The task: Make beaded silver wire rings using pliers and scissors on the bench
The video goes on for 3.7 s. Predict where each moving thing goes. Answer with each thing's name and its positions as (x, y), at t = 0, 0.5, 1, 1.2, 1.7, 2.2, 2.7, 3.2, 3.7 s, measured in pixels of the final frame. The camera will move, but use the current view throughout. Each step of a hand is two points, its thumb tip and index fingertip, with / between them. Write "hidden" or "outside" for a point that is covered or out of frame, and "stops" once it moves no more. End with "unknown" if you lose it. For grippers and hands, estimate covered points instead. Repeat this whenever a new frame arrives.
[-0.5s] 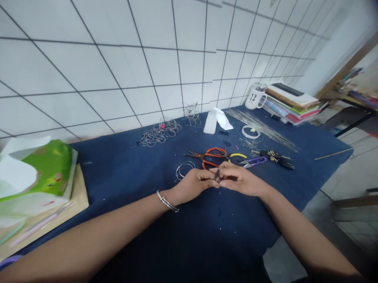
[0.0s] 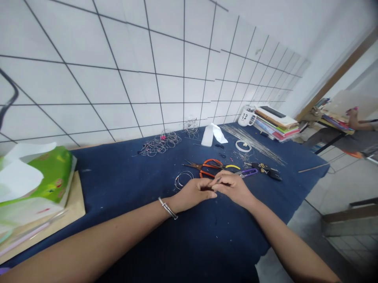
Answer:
thin dark rod: (215, 182) (208, 176) (210, 184) (212, 184) (210, 185) (213, 183) (213, 182) (204, 184) (202, 183)
thin silver wire piece: hidden hidden hidden hidden hidden (216, 183) (216, 182) (231, 169) (221, 182)
left hand: (217, 195)/(219, 192) (201, 169)/(208, 173) (211, 181)/(217, 178) (213, 185)/(218, 184) (212, 184)/(214, 184) (213, 186)/(214, 189) (214, 185)/(215, 187) (213, 186)/(215, 188) (211, 183)/(213, 185)
right hand: (216, 184)/(214, 186) (211, 182)/(215, 191) (210, 186)/(212, 195) (209, 188)/(212, 198) (206, 192)/(206, 197) (217, 187)/(214, 190) (220, 177)/(218, 183) (254, 150)/(251, 153) (232, 177)/(232, 179)

